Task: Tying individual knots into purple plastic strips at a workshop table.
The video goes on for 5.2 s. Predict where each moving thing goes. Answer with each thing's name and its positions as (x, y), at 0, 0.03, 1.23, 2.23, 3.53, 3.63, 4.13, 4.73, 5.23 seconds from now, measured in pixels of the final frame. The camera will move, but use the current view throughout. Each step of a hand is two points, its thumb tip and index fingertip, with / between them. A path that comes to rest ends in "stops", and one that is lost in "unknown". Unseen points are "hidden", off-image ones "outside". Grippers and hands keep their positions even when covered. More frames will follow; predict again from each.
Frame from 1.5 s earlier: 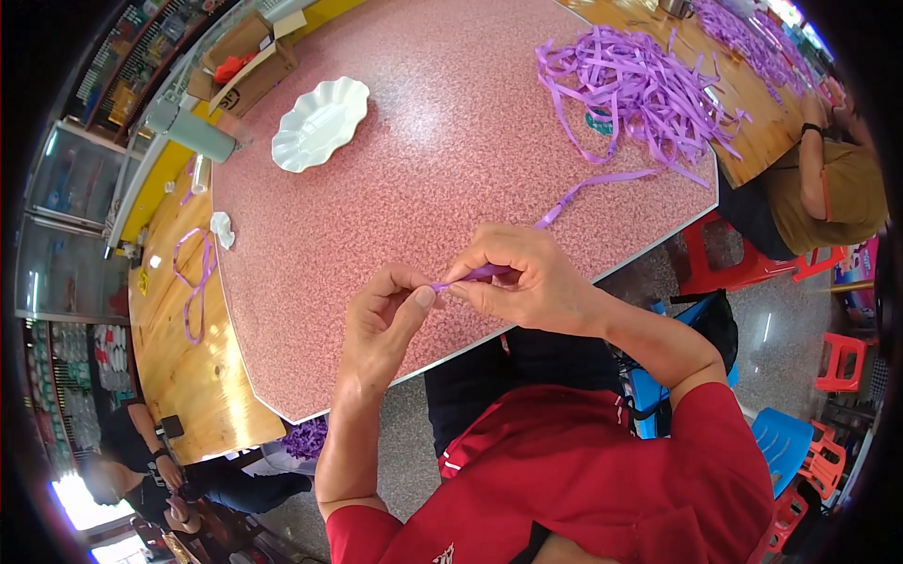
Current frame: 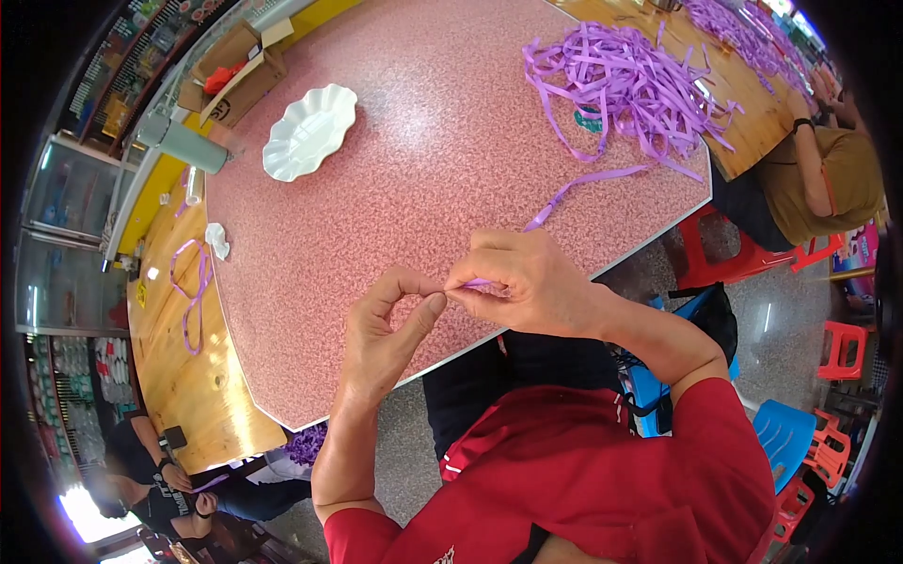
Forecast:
purple plastic strip: (477, 283) (477, 283) (517, 306) (580, 333) (598, 335) (595, 334) (593, 335) (579, 312) (579, 306)
left hand: (444, 303)/(436, 295) (444, 302)/(437, 295) (458, 331)/(457, 328) (515, 348)/(522, 345) (565, 329)/(565, 316) (560, 331)/(570, 318) (551, 333)/(565, 327) (535, 321)/(539, 320) (539, 313)/(541, 311)
right hand: (461, 296)/(456, 284) (461, 296)/(456, 284) (472, 325)/(474, 316) (551, 352)/(552, 340) (584, 324)/(573, 329) (581, 322)/(571, 327) (570, 320)/(570, 328) (565, 320)/(552, 313) (567, 306)/(558, 301)

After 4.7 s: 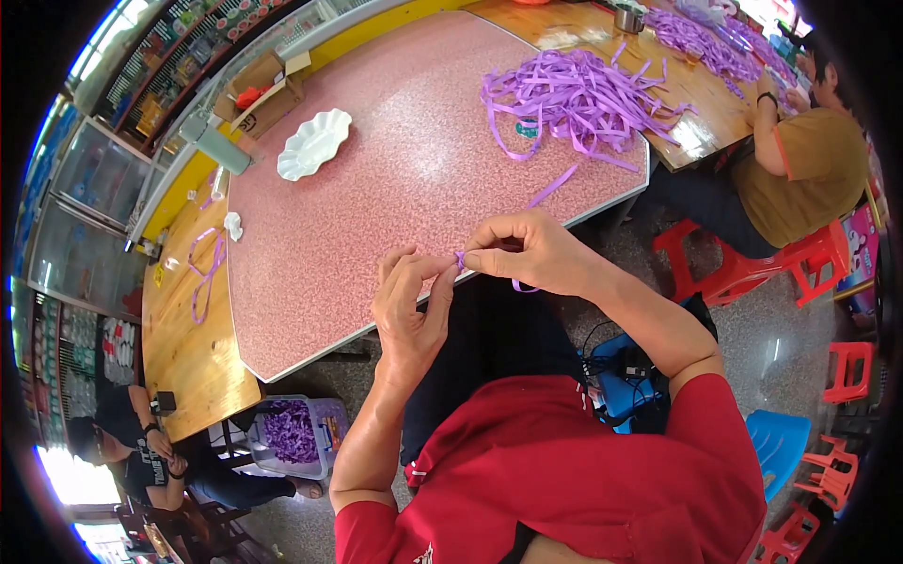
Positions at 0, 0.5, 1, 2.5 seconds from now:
purple plastic strip: (487, 262) (488, 259) (494, 234) (477, 245)
left hand: (450, 269)/(448, 264) (456, 266)/(451, 259) (448, 257)/(444, 249) (438, 262)/(430, 255)
right hand: (471, 265)/(465, 264) (475, 256)/(472, 256) (464, 246)/(464, 241) (452, 256)/(449, 247)

